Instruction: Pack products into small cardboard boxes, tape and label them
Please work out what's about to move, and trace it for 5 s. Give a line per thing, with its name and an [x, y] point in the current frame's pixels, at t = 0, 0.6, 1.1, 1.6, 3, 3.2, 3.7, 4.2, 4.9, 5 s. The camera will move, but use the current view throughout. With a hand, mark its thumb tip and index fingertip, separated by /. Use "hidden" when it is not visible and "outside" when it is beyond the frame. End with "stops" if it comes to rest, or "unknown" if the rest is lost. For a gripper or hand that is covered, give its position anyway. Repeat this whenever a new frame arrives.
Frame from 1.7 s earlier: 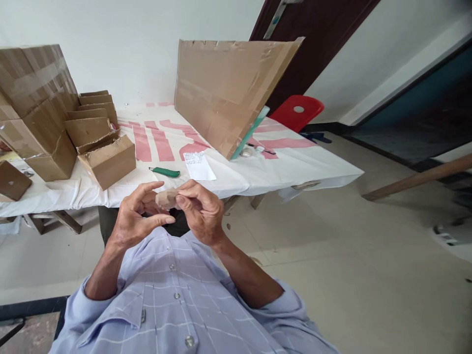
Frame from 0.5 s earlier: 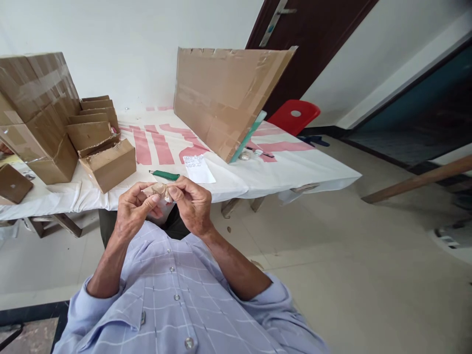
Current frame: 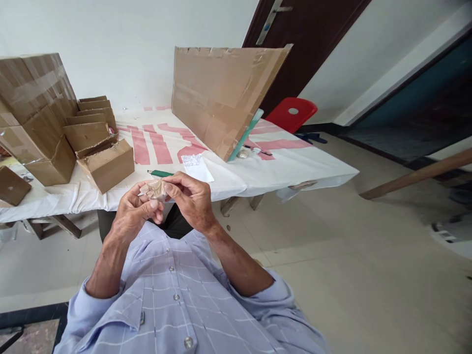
crumpled wad of packing tape: [153, 190] [150, 193] [154, 189] [156, 191] [168, 195] [170, 195] [170, 196] [176, 203] [172, 199] [172, 199]
left hand: [160, 202]/[157, 187] [153, 199]/[153, 184] [154, 198]/[148, 181] [153, 198]/[151, 188] [162, 197]/[165, 201] [163, 198]/[161, 202] [164, 201]/[169, 198] [173, 209]/[179, 207] [173, 205]/[171, 193] [175, 208]/[172, 194]
right hand: [163, 185]/[159, 186] [159, 193]/[153, 192] [157, 198]/[160, 200] [168, 195]/[167, 205] [177, 204]/[175, 200] [168, 207]/[175, 205] [173, 208]/[174, 211] [174, 212]/[166, 192] [176, 200]/[174, 194] [179, 195]/[173, 198]

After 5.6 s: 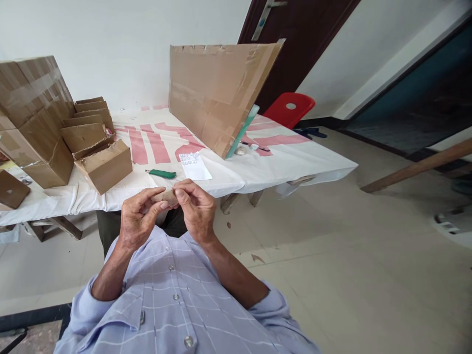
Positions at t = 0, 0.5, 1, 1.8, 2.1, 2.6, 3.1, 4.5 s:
crumpled wad of packing tape: [167, 197] [165, 195] [164, 192] [216, 157] [214, 159] [212, 161] stops
small open cardboard box: [105, 165] [105, 165] [105, 165] [105, 165] [105, 165] [105, 165] hidden [119, 171]
left hand: [168, 203]/[166, 191] [162, 201]/[168, 187] [162, 195]/[166, 181] [155, 197]/[159, 195] [147, 197]/[150, 196] [104, 184]/[86, 171] unknown
right hand: [176, 189]/[173, 194] [172, 192]/[167, 194] [168, 186]/[163, 193] [216, 146]/[220, 147] [216, 150]/[221, 150] [193, 154]/[190, 155] [136, 166]/[137, 156] [150, 180]/[141, 178]

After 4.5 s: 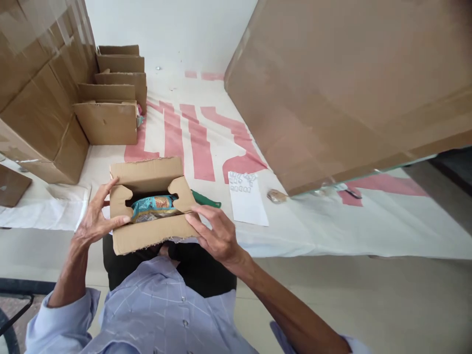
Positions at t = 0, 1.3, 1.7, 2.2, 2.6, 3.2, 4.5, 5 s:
small open cardboard box: [151, 205] [162, 213] [164, 238] [171, 273] [171, 273] [171, 273] [151, 180] [115, 151]
colorful product packet: [153, 206] [152, 209] [168, 205] [168, 202] [162, 152] [151, 151] hidden hidden
left hand: [130, 216]/[119, 179] [139, 217]/[128, 189] [135, 226]/[118, 187] [147, 229]/[134, 188] [147, 178]/[130, 158] [133, 147]/[133, 146] unknown
right hand: [195, 223]/[181, 221] [166, 204]/[169, 210] [181, 187]/[186, 194] [235, 184]/[201, 176] [199, 155]/[186, 152] [174, 147]/[174, 156] [167, 159]/[179, 167] [143, 144]/[143, 143]

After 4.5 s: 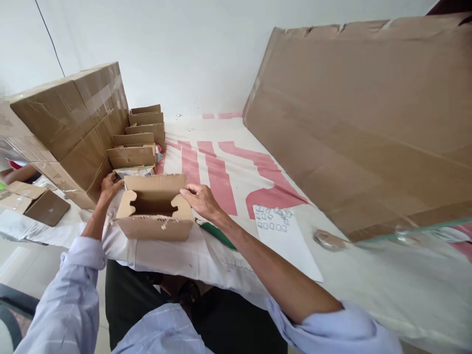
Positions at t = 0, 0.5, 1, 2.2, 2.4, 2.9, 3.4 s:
small open cardboard box: [156, 208] [133, 184] [136, 169] [145, 157] stops
right hand: [180, 191]/[192, 199] [160, 177]/[161, 176] [219, 237]/[216, 229] [223, 243]/[222, 233] [225, 244]/[223, 234] [225, 245]/[223, 236] [224, 251]/[222, 239]

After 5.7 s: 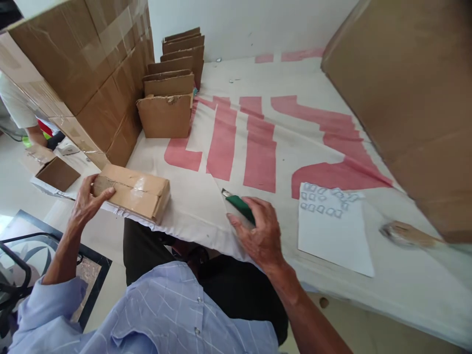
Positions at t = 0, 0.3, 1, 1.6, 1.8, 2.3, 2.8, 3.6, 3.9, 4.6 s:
small taped cardboard box: [133, 193] [158, 201] [199, 201] [187, 192] [171, 183] [186, 182] [209, 195] [200, 198] [200, 199] [211, 198]
small white label sticker: hidden hidden [177, 188] [180, 187] [157, 175] [168, 173] [200, 189] [206, 191] [206, 191] [248, 176]
left hand: [113, 188]/[101, 177] [133, 217]/[134, 188] [176, 236]/[171, 176] [178, 220]/[168, 169] [167, 210]/[153, 163] [164, 201]/[159, 156] [190, 221]/[194, 169] [194, 224]/[198, 173] stops
right hand: [230, 213]/[237, 197] [181, 230]/[192, 187] [254, 230]/[242, 196] [248, 192]/[243, 181] [246, 190]/[242, 180] [331, 235]/[338, 227] [298, 211]/[296, 203] [208, 196]/[206, 207] [207, 193]/[208, 207] [254, 170]/[258, 185]

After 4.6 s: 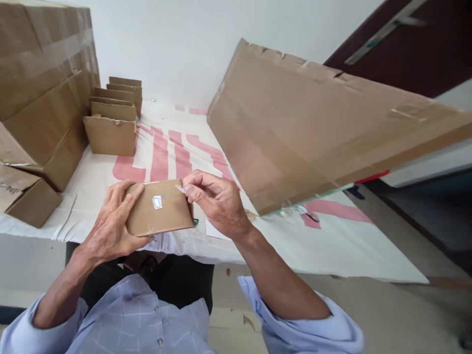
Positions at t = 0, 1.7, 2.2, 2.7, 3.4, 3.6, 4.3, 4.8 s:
small taped cardboard box: [160, 207] hidden hidden hidden [157, 208] [161, 212] [163, 217] [165, 218]
small white label sticker: [181, 189] [223, 193] [223, 195] hidden hidden hidden hidden hidden
right hand: [184, 184]/[187, 195] [224, 196]/[221, 200] [226, 199]/[219, 200] [232, 194]/[224, 193] [165, 199]/[161, 201] [169, 200]/[160, 203] [166, 214]/[168, 213] [172, 208]/[166, 213]

